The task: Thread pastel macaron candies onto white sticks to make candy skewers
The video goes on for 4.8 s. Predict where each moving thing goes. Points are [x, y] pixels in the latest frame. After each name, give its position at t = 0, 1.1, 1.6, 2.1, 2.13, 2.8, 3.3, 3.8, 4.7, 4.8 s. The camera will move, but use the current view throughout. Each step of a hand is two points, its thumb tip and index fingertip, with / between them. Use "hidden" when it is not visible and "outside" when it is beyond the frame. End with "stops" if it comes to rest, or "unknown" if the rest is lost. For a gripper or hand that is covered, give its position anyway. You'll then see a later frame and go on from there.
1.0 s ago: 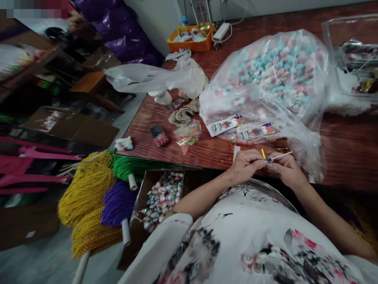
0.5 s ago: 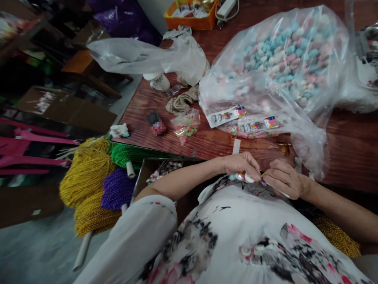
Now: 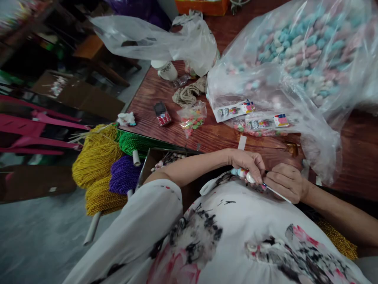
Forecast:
wrapped pastel candy skewer: [251, 178] [269, 174] [263, 126] [240, 177] [238, 180] hidden hidden hidden hidden hidden
pastel candy skewer on white stick: hidden outside outside outside outside outside outside [374, 135] [294, 135] [294, 133]
left hand: [262, 185]/[260, 184] [281, 140]/[286, 127] [258, 118]/[267, 118] [239, 166]/[244, 129] [234, 167]/[240, 130] [252, 139]/[251, 138] [260, 126]/[259, 128] [260, 127]/[259, 128] [257, 130]/[251, 133] [260, 134]/[253, 136]
right hand: [269, 187]/[262, 184] [274, 143]/[277, 151] [263, 148]/[260, 151] [238, 161]/[232, 159] [238, 161]/[232, 159] [259, 163]/[257, 166] outside [366, 161]/[366, 156] [324, 152]/[317, 148] [323, 154]/[315, 149]

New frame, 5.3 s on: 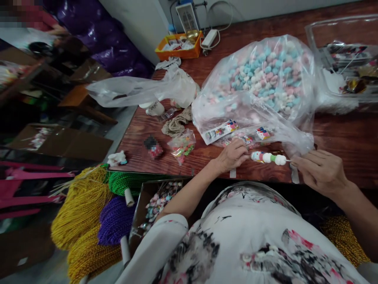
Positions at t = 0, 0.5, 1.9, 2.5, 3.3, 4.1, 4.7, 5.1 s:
pastel candy skewer on white stick: [270, 158] [265, 164] [265, 178] [265, 167] [269, 179] [267, 175] [266, 177] [262, 175]
clear printed candy wrapper: [250, 155] [250, 160] [254, 174] [247, 167] [251, 180] [253, 173] [254, 174] [252, 170]
left hand: [250, 156]/[248, 155] [249, 162]/[250, 157] [265, 196]/[258, 180] [249, 187]/[253, 157] [251, 202]/[250, 189] [261, 191]/[257, 181] [264, 193]/[253, 181] [265, 193]/[256, 180]
right hand: [300, 164]/[292, 163] [288, 167]/[284, 169] [287, 173]/[280, 177] [283, 165]/[279, 167] [288, 176]/[283, 180] [284, 175]/[277, 178] [283, 179]/[276, 183] [270, 175]/[267, 178]

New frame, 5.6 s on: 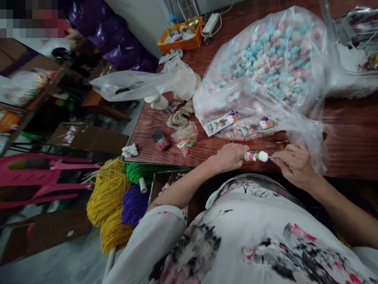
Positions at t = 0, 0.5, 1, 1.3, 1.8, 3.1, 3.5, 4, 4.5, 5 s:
pastel candy skewer on white stick: [255, 156] [253, 163] [253, 162] [254, 160] [264, 154] [248, 166] [237, 172] [240, 167] [242, 162] [244, 158]
clear printed candy wrapper: [250, 156] [251, 163] [253, 162] [254, 160] [263, 154] [247, 169] [236, 172] [238, 168] [240, 163] [242, 159]
left hand: [239, 159]/[245, 156] [256, 180]/[250, 168] [262, 176]/[255, 168] [264, 173]/[262, 164] [269, 152]/[266, 158] [253, 156]/[255, 161] [251, 162]/[250, 166] [249, 171]/[248, 174] [253, 178]/[250, 182] [242, 161]/[243, 166]
right hand: [275, 159]/[274, 161] [273, 163]/[271, 166] [264, 163]/[263, 167] [264, 160]/[262, 161] [271, 152]/[264, 149] [255, 151]/[254, 153] [258, 159]/[247, 159] [257, 167]/[257, 172] [260, 173]/[257, 176] [273, 153]/[269, 152]

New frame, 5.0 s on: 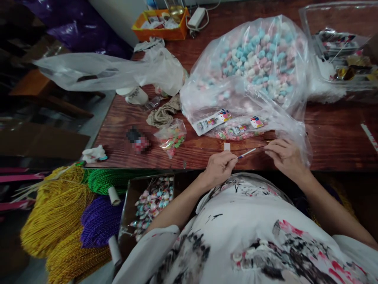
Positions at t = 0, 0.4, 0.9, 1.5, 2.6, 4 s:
pastel candy skewer on white stick: [237, 158] [230, 163] [232, 164] [223, 167] [234, 172] [246, 164]
clear printed candy wrapper: [236, 159] [228, 166] [230, 167] [222, 170] [232, 175] [245, 166]
gold twist tie: hidden hidden [254, 151] [269, 143] [271, 143] [248, 151]
left hand: [236, 161]/[237, 166] [236, 159]/[234, 161] [237, 156]/[237, 159] [228, 158]/[227, 160] [239, 162]/[239, 163] [254, 158]/[253, 162]
right hand: [265, 152]/[261, 151] [263, 145]/[262, 147] [259, 145]/[255, 148] [262, 153]/[262, 154] [261, 156]/[261, 158] [256, 160]/[250, 158]

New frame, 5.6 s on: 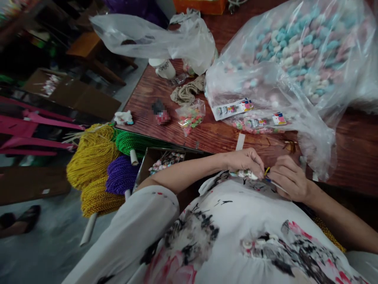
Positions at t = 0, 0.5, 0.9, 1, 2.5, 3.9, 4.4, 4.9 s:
pastel candy skewer on white stick: [251, 175] [252, 178] [270, 151] [273, 147] [239, 150] hidden hidden hidden
clear printed candy wrapper: [249, 174] [249, 177] [270, 151] [273, 147] [239, 150] hidden hidden hidden
gold twist tie: [267, 171] [269, 153] [272, 137] [272, 134] hidden hidden hidden hidden
left hand: [265, 179]/[263, 178] [266, 188]/[264, 184] [282, 168]/[278, 160] [283, 182]/[282, 174] [243, 159]/[246, 151] [268, 126]/[265, 121] [263, 125]/[264, 122] [264, 125]/[266, 125]
right hand: [273, 179]/[265, 180] [271, 183]/[267, 185] [276, 152]/[272, 157] [278, 145]/[274, 150] [244, 149]/[246, 154] [268, 164]/[264, 164] [266, 166]/[262, 164] [265, 168]/[262, 166]

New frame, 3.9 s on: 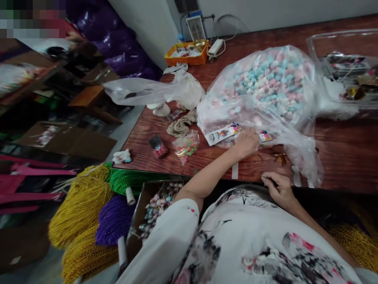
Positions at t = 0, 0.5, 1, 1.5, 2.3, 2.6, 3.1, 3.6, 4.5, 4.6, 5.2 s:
left hand: [257, 144]/[255, 140] [253, 144]/[254, 140] [254, 144]/[256, 143] [251, 142]/[251, 142] [247, 140]/[249, 142] [248, 140]/[247, 141] [245, 143]/[244, 144] [250, 143]/[249, 145] [253, 142]/[251, 140] [253, 141]/[252, 140] [251, 152]/[251, 135]
right hand: [264, 179]/[261, 180] [264, 182]/[259, 181] [263, 184]/[259, 183] [275, 168]/[269, 167] [320, 154]/[317, 151] [295, 159]/[290, 157] [283, 140]/[284, 128] [277, 151]/[266, 143] [289, 132]/[284, 123] [286, 135]/[281, 125] [266, 137]/[268, 136]

